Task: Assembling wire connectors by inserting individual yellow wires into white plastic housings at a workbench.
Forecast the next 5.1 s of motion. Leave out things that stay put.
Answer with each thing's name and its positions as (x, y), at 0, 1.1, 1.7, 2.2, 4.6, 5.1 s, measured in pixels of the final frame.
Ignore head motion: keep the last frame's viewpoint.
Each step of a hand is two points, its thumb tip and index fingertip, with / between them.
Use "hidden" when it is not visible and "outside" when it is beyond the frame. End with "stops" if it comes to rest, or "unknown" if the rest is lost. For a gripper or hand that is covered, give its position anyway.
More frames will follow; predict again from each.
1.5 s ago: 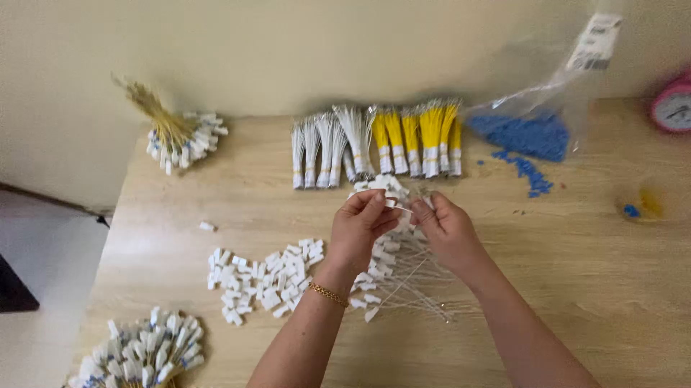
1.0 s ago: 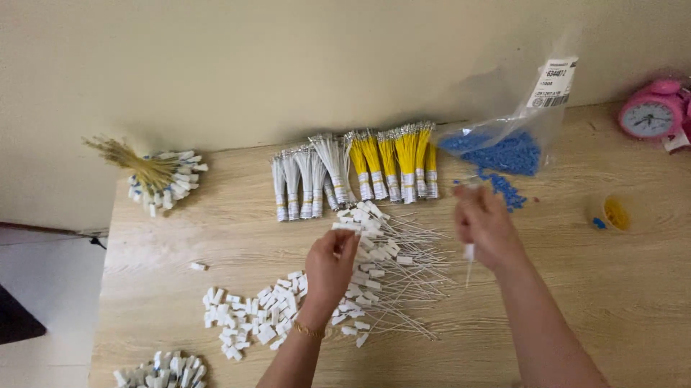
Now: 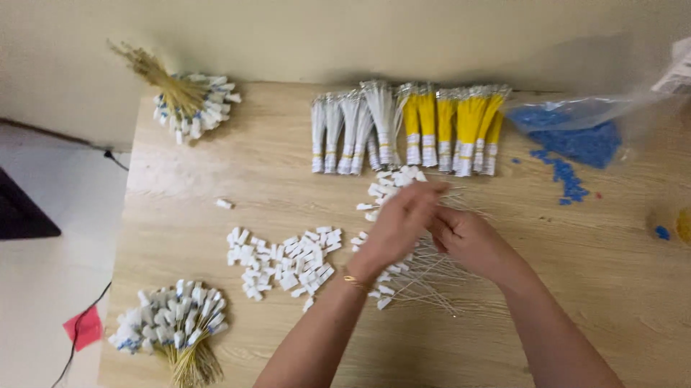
bunch of thin white wires: hidden (388, 199) (425, 276) (424, 299) (468, 188) (444, 197)
white plastic connector housing: (223, 204) hidden hidden (393, 231) hidden hidden
left hand: (439, 196)/(449, 186) (233, 212)/(226, 209) (386, 290)/(386, 267) (386, 281)/(392, 268) unknown
right hand: (435, 224)/(423, 234) (377, 211)/(385, 219) (410, 284)/(411, 278) (411, 304)/(417, 300) (457, 193)/(460, 203) (439, 206)/(436, 201)

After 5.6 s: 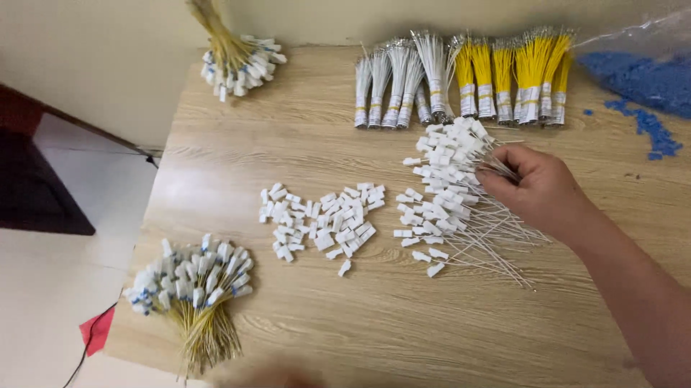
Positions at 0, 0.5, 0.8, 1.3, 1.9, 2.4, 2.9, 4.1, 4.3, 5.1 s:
bunch of thin white wires: (500, 167) (500, 195) (478, 203) (493, 190) (482, 183) (494, 186) (479, 196) (522, 167) (516, 178) (480, 202)
white plastic connector housing: (344, 267) (358, 247) (368, 231) (441, 180) (444, 177) (451, 183) (453, 186) hidden hidden hidden
left hand: (306, 387)/(333, 359) (351, 274)/(336, 271) (374, 246)/(371, 222) (443, 181)/(441, 171) (443, 177)/(439, 168) (444, 178)/(441, 173) (448, 185)/(443, 182) (384, 192)/(379, 181) (382, 192)/(380, 184) (428, 167)/(427, 174)
right hand: (481, 177)/(484, 177) (480, 205)/(477, 199) (462, 211)/(460, 208) (477, 199)/(482, 196) (468, 190)/(474, 188) (481, 191)/(480, 192) (473, 200)/(477, 200) (499, 176)/(496, 173) (495, 182)/(494, 182) (467, 207)/(468, 202)

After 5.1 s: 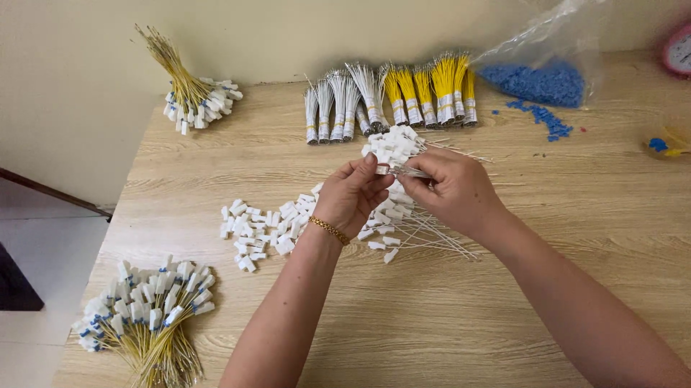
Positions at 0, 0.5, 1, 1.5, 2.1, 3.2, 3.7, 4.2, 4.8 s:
bunch of thin white wires: (412, 172) (413, 170) (426, 168) (418, 169) (413, 179) (450, 133) (428, 163) (438, 164) (425, 173)
left hand: (372, 157)/(374, 167) (368, 157)/(372, 156) (377, 172)/(380, 162) (378, 173)/(381, 167) (382, 174)/(386, 172) (335, 184)/(324, 174) (377, 169)/(381, 156) (400, 172)/(400, 173) (379, 163)/(384, 162)
right hand: (402, 178)/(403, 174) (405, 177)/(403, 174) (414, 173)/(411, 172) (410, 179)/(407, 171) (406, 184)/(406, 182) (443, 140)/(438, 144) (411, 176)/(410, 174) (421, 175)/(427, 181) (413, 181)/(419, 178)

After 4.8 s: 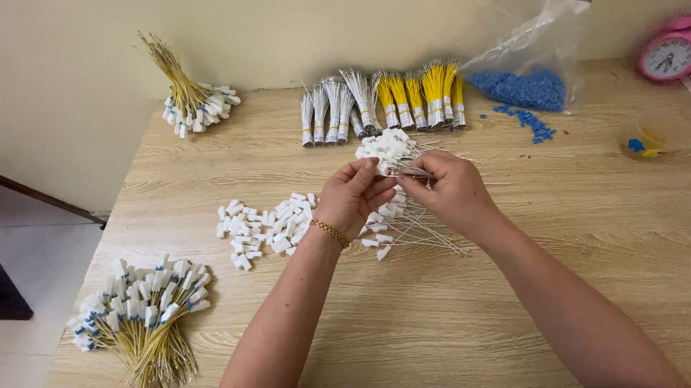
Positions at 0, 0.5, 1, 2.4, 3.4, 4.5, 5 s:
left hand: (371, 163)/(376, 163) (374, 162)/(374, 172) (383, 166)/(380, 175) (352, 174)/(362, 165) (380, 172)/(388, 168) (372, 164)/(373, 178) (367, 165)/(371, 171)

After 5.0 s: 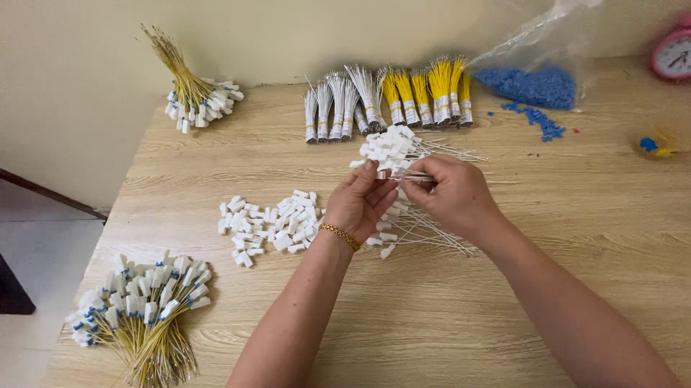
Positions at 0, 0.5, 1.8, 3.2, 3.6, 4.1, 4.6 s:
bunch of thin white wires: (413, 177) (410, 180) (418, 156) (419, 179) (424, 179) (413, 184) (410, 186)
left hand: (372, 161)/(376, 168) (381, 167)/(380, 175) (337, 204)/(336, 201) (386, 179)/(389, 183) (368, 170)/(372, 166) (373, 177)/(377, 166) (376, 179)/(381, 168)
right hand: (403, 186)/(409, 176) (402, 186)/(405, 179) (418, 160)/(413, 167) (401, 185)/(407, 187) (405, 193)/(408, 187) (400, 189)/(405, 187) (401, 188)/(403, 185)

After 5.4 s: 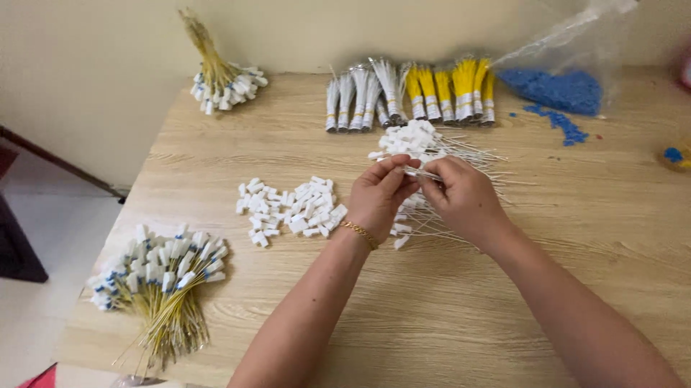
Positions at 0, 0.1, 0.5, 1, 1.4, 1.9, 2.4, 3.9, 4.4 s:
left hand: (403, 170)/(408, 159) (401, 171)/(407, 160) (338, 178)/(326, 174) (349, 180)/(341, 177) (403, 165)/(405, 161) (404, 165)/(404, 165) (408, 168)/(409, 172) (406, 163)/(403, 169) (358, 196)/(352, 183)
right hand: (421, 180)/(424, 176) (419, 181)/(422, 176) (424, 169)/(421, 171) (427, 169)/(427, 180) (427, 174)/(425, 179) (429, 168)/(426, 172) (420, 179)/(420, 177) (422, 180)/(424, 178) (432, 165)/(426, 169)

